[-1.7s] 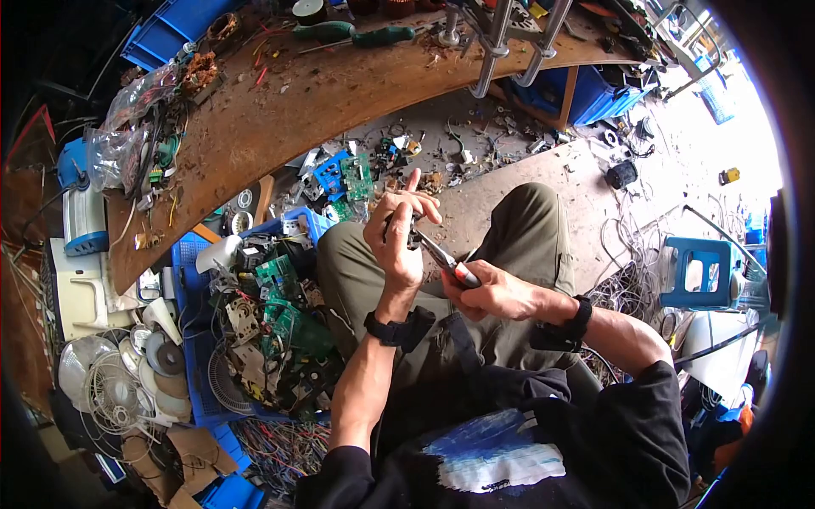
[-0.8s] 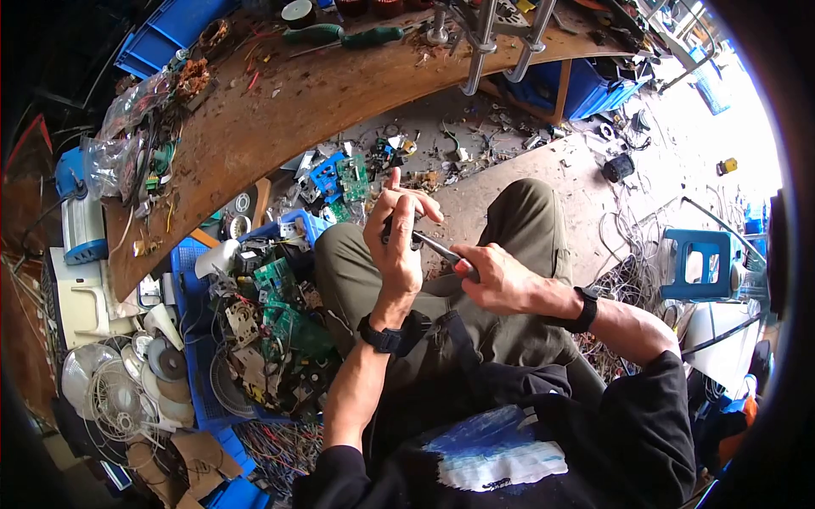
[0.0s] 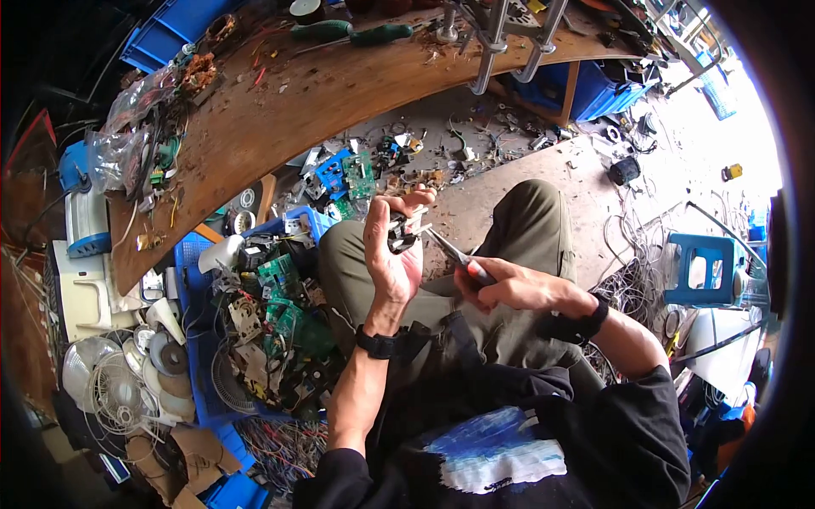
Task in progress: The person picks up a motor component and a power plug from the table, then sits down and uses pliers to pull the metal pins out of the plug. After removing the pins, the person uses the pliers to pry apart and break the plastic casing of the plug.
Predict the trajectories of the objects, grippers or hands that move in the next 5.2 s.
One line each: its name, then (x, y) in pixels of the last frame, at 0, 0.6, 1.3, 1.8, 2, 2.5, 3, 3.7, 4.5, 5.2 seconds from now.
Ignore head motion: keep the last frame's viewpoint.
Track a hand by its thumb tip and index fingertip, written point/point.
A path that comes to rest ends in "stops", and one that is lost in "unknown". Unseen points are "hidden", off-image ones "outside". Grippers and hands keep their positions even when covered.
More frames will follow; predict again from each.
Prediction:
red and grey handled pliers: (467, 263) (468, 257) (470, 292) (477, 311) (472, 309) (450, 264) (456, 196) (455, 212) (464, 221) (462, 225)
black plug piece with metal pins: (404, 232) (414, 238) (404, 279) (420, 290) (412, 287) (343, 225) (402, 207) (403, 249) (412, 258) (404, 256)
left hand: (373, 208)/(403, 212) (405, 207)/(422, 218) (421, 248)/(431, 261) (439, 267)/(451, 273) (434, 256)/(447, 276) (354, 195)/(374, 210) (413, 199)/(419, 197) (411, 248)/(415, 234) (423, 252)/(425, 239) (417, 248)/(419, 240)
right hand: (482, 301)/(469, 293) (487, 280)/(474, 256) (479, 307)/(479, 291) (478, 333)/(483, 314) (465, 339)/(456, 325) (441, 314)/(435, 314) (425, 222)/(424, 220) (422, 240)/(426, 241) (432, 261)/(438, 248) (431, 261)/(437, 248)

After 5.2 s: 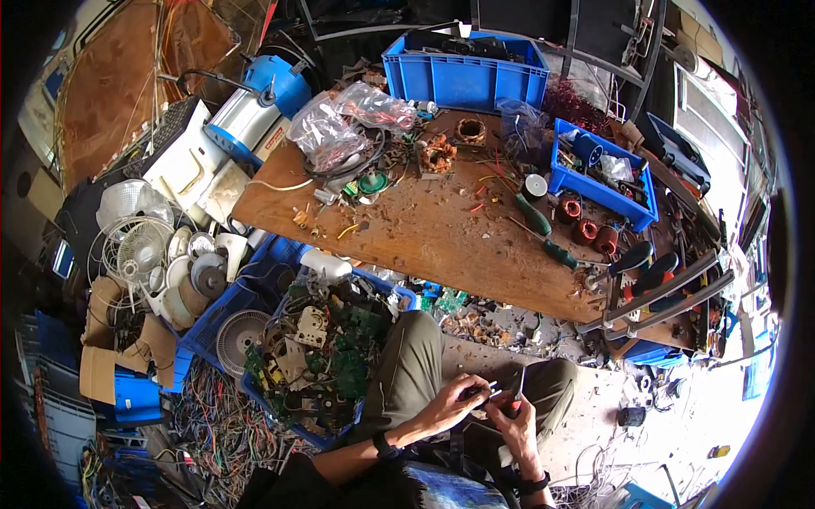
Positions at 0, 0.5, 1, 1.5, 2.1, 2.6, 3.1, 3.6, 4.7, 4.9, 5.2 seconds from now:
black plug piece with metal pins: (476, 393) (478, 397) (487, 400) (478, 386) (475, 385) (471, 387) (481, 390) (482, 383) (494, 371) (500, 376) (505, 378)
left hand: (487, 395)/(489, 390) (487, 397)/(491, 393) (481, 384)/(483, 379) (484, 366)/(489, 374) (471, 352)/(477, 371) (475, 355)/(477, 362) (496, 369)/(489, 385) (497, 359)/(488, 380) (495, 333)/(500, 347) (503, 339)/(508, 351) (506, 340)/(512, 352)
right hand: (488, 406)/(495, 401) (491, 405)/(494, 403) (493, 409)/(503, 406) (518, 407)/(529, 397) (530, 407)/(532, 387) (527, 405)/(525, 388) (522, 410)/(522, 390) (506, 413)/(511, 403) (526, 417)/(533, 398) (534, 413)/(540, 397) (528, 417)/(536, 401)

